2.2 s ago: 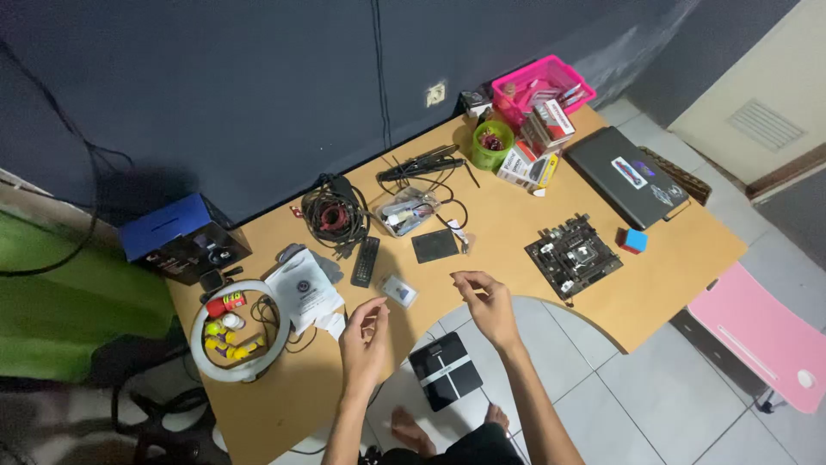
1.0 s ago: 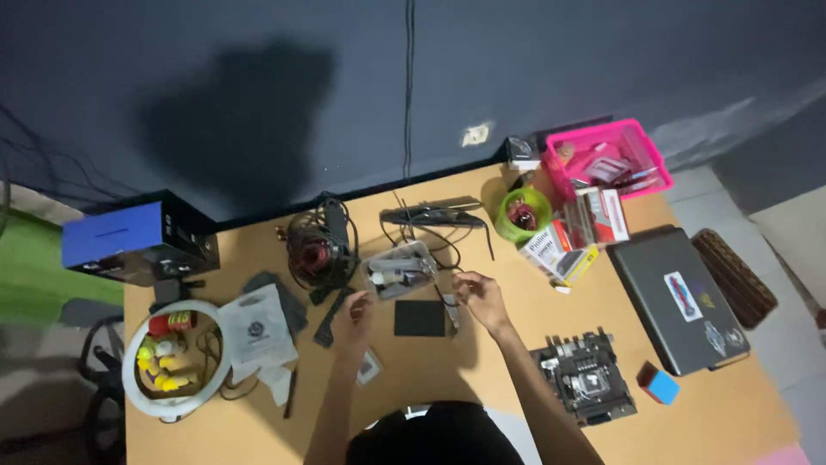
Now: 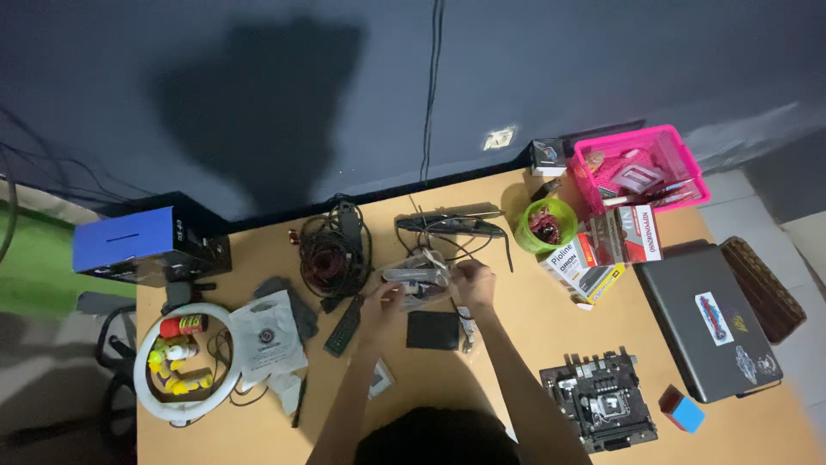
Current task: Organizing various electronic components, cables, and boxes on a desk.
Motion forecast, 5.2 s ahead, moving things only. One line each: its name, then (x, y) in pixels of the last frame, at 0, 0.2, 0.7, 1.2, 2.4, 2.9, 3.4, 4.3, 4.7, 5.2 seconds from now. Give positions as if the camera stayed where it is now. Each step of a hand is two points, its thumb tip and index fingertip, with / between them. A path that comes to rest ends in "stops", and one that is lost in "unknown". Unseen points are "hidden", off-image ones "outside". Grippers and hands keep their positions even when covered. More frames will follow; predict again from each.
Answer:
small white glue bottle: (407, 286) (407, 286) (407, 286) (407, 286) (407, 286) (407, 286) (392, 288) (364, 290) (302, 331) (329, 336)
left hand: (402, 289)/(400, 285) (411, 282)/(415, 280) (385, 262)/(384, 254) (392, 250)/(396, 241) (413, 257)/(414, 255) (401, 261)/(404, 261) (401, 297)/(397, 277) (361, 288)/(356, 281) (328, 325)/(317, 307) (365, 299)/(358, 291)
right hand: (455, 271)/(458, 267) (441, 272)/(440, 270) (444, 265)/(437, 259) (436, 265)/(434, 258) (428, 259)/(426, 253) (432, 250)/(436, 251) (438, 270)/(439, 258) (401, 284)/(405, 274) (436, 280)/(436, 273) (458, 293)/(455, 286)

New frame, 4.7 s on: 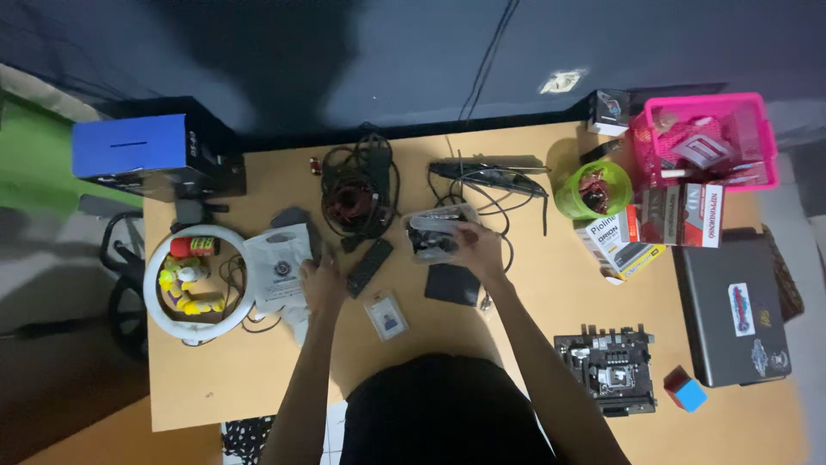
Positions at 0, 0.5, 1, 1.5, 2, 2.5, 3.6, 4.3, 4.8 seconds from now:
small white glue bottle: (310, 266) (337, 276) stops
ID card in clear holder: (386, 315) (386, 315) (386, 315) (386, 315) (384, 314) (445, 235) (432, 256) (434, 232) (434, 240)
left hand: (337, 264)/(327, 245) (379, 243)/(372, 234) (421, 241)/(414, 223) (382, 252)/(374, 250) (384, 295)/(371, 290) (424, 243)/(428, 239) (408, 259)/(418, 256) (420, 253)/(408, 248) (422, 248)/(402, 243)
right hand: (456, 234)/(457, 226) (477, 250)/(474, 242) (448, 306)/(451, 258) (421, 288)/(420, 282) (395, 289)/(396, 287) (472, 243)/(466, 231) (455, 260)/(448, 252) (455, 228)/(454, 216) (456, 235)/(455, 221)

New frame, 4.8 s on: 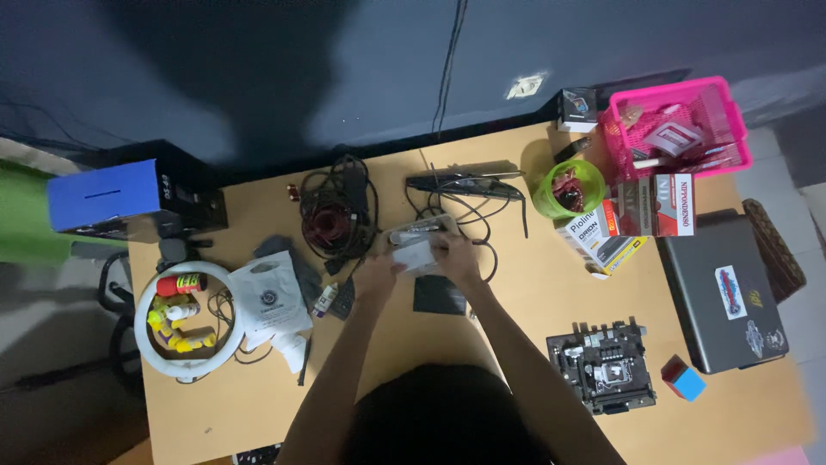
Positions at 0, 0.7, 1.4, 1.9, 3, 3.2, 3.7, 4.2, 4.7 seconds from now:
flat black drive: (438, 294) (438, 294) (442, 295) (430, 302) (420, 247) (419, 248) (419, 252) (421, 254) (415, 262)
left hand: (403, 265)/(385, 263) (405, 282)/(397, 286) (418, 297)/(414, 299) (407, 299)/(405, 302) (402, 267)/(395, 271) (409, 273)/(390, 244) (408, 274)/(393, 236) (413, 269)/(396, 237) (482, 313)/(475, 311)
right hand: (434, 249)/(431, 235) (475, 253)/(479, 250) (462, 295)/(468, 267) (461, 286)/(463, 277) (451, 247)/(450, 227) (443, 253)/(445, 225) (442, 249)/(445, 247) (472, 240)/(470, 236) (473, 297)/(490, 299)

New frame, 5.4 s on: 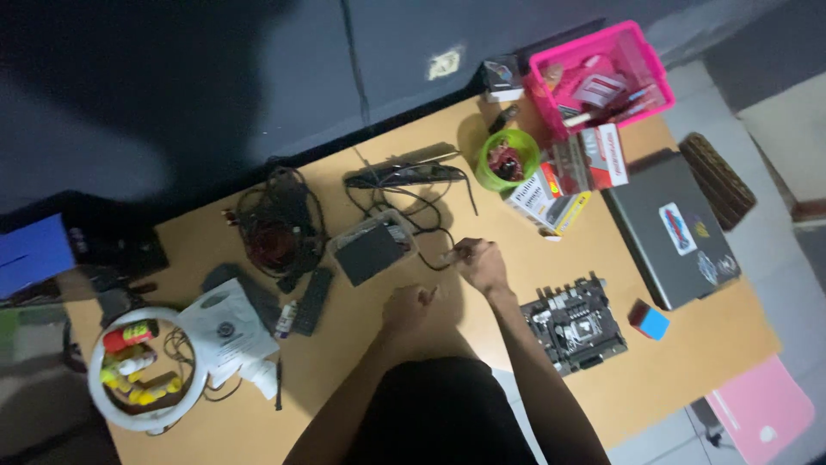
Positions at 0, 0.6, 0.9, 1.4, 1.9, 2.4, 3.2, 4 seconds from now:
flat black drive: (370, 253) (370, 253) (370, 253) (381, 239) (385, 238) (379, 241) (369, 250) (369, 250)
small clear plastic packet: (452, 256) (387, 222) (371, 217) (389, 223) (400, 224) (395, 229) (387, 237) (387, 237)
small white wrapper: (262, 377) (262, 377) (262, 377) (262, 377) (262, 377) (262, 377) (234, 377) (263, 349)
black pen: (279, 386) (279, 386) (279, 386) (279, 386) (279, 386) (279, 386) (254, 388) hidden
left hand: (436, 292)/(423, 304) (342, 245)/(343, 239) (347, 234)/(351, 228) (372, 235)/(367, 225) (379, 261)/(367, 229) (379, 260)/(357, 232) (269, 374)/(257, 379) (279, 351)/(281, 354)
right hand: (452, 258)/(452, 253) (391, 235)/(393, 224) (363, 241)/(356, 220) (404, 219)/(403, 214) (412, 231)/(403, 212) (395, 228)/(392, 211) (278, 364)/(269, 366) (319, 311)/(308, 303)

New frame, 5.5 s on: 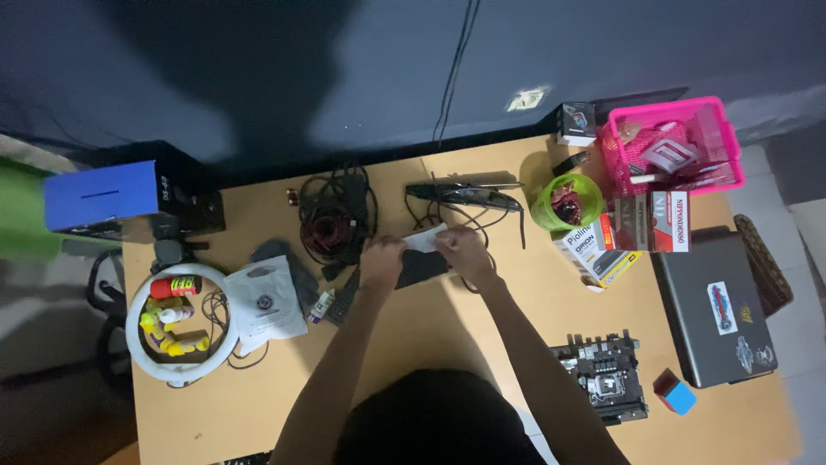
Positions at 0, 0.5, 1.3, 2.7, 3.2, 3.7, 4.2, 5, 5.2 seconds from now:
flat black drive: (421, 266) (421, 266) (427, 262) (413, 269) (405, 287) stops
small white wrapper: (423, 239) (421, 236) (423, 238) (417, 242) (414, 260) stops
small shiny red component: (292, 196) (292, 196) (292, 196) (292, 196) (292, 196) (298, 217) (357, 241) (425, 273) (420, 276)
left hand: (397, 249)/(404, 245) (395, 248)/(395, 239) (415, 264)/(408, 250) (400, 262)/(396, 248) (285, 237)/(283, 241) (301, 216)/(293, 213) (359, 239)/(353, 230) (378, 281)/(380, 276) (343, 290)/(338, 285)
right hand: (438, 242)/(438, 236) (430, 258)/(422, 243) (436, 259)/(429, 239) (426, 256)/(429, 245) (353, 261)/(358, 265) (343, 236)/(342, 240) (376, 228)/(379, 235) (424, 269)/(427, 263) (412, 271)/(416, 264)

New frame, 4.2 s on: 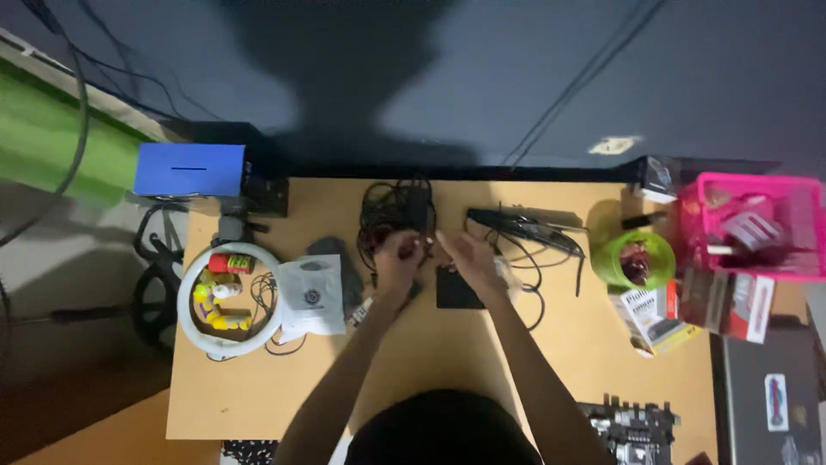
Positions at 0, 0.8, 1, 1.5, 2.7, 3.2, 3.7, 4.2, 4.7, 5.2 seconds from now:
small shiny red component: (416, 245) (475, 289) (470, 291) hidden (501, 317) (501, 317) (501, 317) hidden hidden hidden
white pouch with round logo: (311, 297) (311, 297) (311, 297) (311, 297) (311, 297) (320, 304) (443, 307) (501, 301) (513, 335) (513, 335)
black remote control: (394, 306) (394, 306) (394, 306) (397, 298) (421, 331) (421, 331) (421, 331) (421, 331) (421, 331) hidden
left hand: (419, 244)/(414, 234) (427, 288)/(431, 284) (393, 291)/(387, 285) (391, 324)/(382, 286) (301, 324)/(282, 318) (316, 335)/(313, 331) (417, 331)/(415, 323) (476, 324)/(472, 322) (293, 306)/(295, 302) (216, 298)/(159, 300)
right hand: (441, 238)/(440, 244) (477, 286)/(481, 280) (467, 286)/(470, 280) (457, 317)/(452, 254) (346, 309)/(355, 312) (334, 320)/(344, 304) (456, 328)/(462, 320) (521, 326)/(537, 313) (390, 295)/(388, 285) (230, 281)/(226, 269)

